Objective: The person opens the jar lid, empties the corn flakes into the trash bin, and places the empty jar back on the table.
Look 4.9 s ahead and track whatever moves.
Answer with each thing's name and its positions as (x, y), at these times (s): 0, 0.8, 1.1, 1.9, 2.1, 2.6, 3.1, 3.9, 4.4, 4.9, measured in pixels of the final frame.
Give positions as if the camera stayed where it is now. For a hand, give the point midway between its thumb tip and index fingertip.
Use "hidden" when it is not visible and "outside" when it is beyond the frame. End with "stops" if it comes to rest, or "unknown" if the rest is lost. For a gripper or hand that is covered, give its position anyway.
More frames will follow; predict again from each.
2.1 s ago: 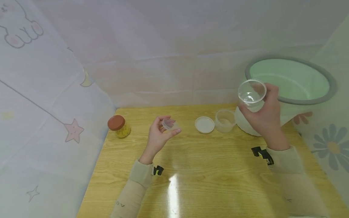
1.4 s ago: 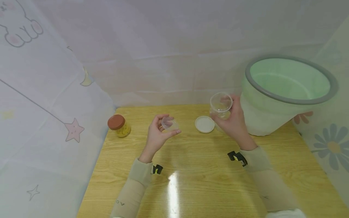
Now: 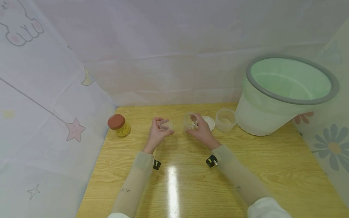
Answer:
small clear plastic cup: (167, 127) (169, 130) (171, 131) stops
left hand: (172, 125) (174, 130) (176, 131) (175, 132) (175, 132) (171, 129) (167, 123) (156, 117) (151, 120) (144, 120)

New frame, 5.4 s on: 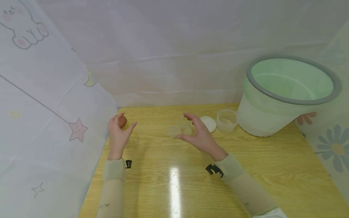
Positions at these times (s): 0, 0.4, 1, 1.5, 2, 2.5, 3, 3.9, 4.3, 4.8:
clear jar of corn flakes: (125, 128) (125, 128) (125, 129) (127, 130) (130, 132) (137, 134) (143, 134) (153, 126) (161, 128) (174, 134)
red-brown jar lid: (120, 122) (120, 122) (118, 122) (121, 122) (125, 124) (132, 126) (138, 125) (149, 117) (158, 118) (171, 122)
left hand: (133, 118) (125, 117) (120, 120) (123, 123) (129, 125) (137, 127) (143, 125) (156, 117) (165, 119) (179, 125)
right hand: (185, 126) (181, 129) (178, 134) (178, 137) (179, 137) (180, 138) (180, 137) (181, 137) (182, 135) (184, 134)

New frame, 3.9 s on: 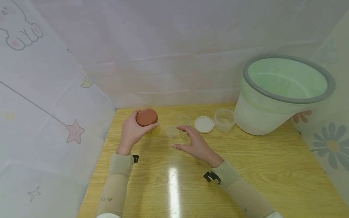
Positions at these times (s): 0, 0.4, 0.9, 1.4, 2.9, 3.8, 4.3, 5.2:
clear jar of corn flakes: (151, 127) (158, 129) (171, 135) (183, 138) (186, 141) (188, 136) (195, 134) (191, 137)
red-brown jar lid: (147, 117) (155, 119) (168, 123) (180, 130) (183, 133) (186, 128) (193, 125) (188, 130)
left hand: (153, 118) (163, 119) (176, 125) (189, 133) (194, 135) (195, 130) (190, 129) (196, 130)
right hand: (179, 137) (180, 136) (181, 134) (183, 137) (184, 140) (188, 134) (193, 131) (190, 136)

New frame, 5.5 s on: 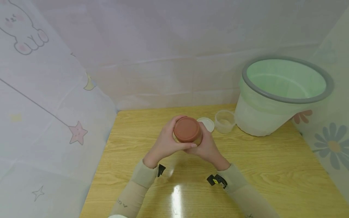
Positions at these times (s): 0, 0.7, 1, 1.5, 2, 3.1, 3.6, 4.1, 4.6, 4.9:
red-brown jar lid: (187, 130) (192, 125) (188, 128) (186, 130) (191, 126) (188, 130) (192, 127) (186, 132) (190, 130) (189, 131)

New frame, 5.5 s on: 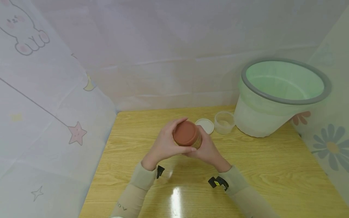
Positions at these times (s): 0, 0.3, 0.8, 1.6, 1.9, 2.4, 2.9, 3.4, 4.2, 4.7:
clear jar of corn flakes: (189, 140) (192, 139) (189, 140) (194, 138) (196, 136) (197, 134) (202, 131) (212, 127) (241, 119) (264, 113)
red-brown jar lid: (185, 133) (189, 131) (185, 132) (183, 133) (180, 132) (177, 132) (172, 132) (169, 135) (163, 135) (164, 134)
left hand: (195, 134) (192, 133) (191, 133) (192, 134) (189, 133) (185, 133) (181, 133) (177, 135) (169, 135) (170, 134)
right hand: (189, 140) (191, 138) (188, 140) (191, 139) (193, 137) (195, 137) (202, 133) (212, 129) (239, 120) (258, 113)

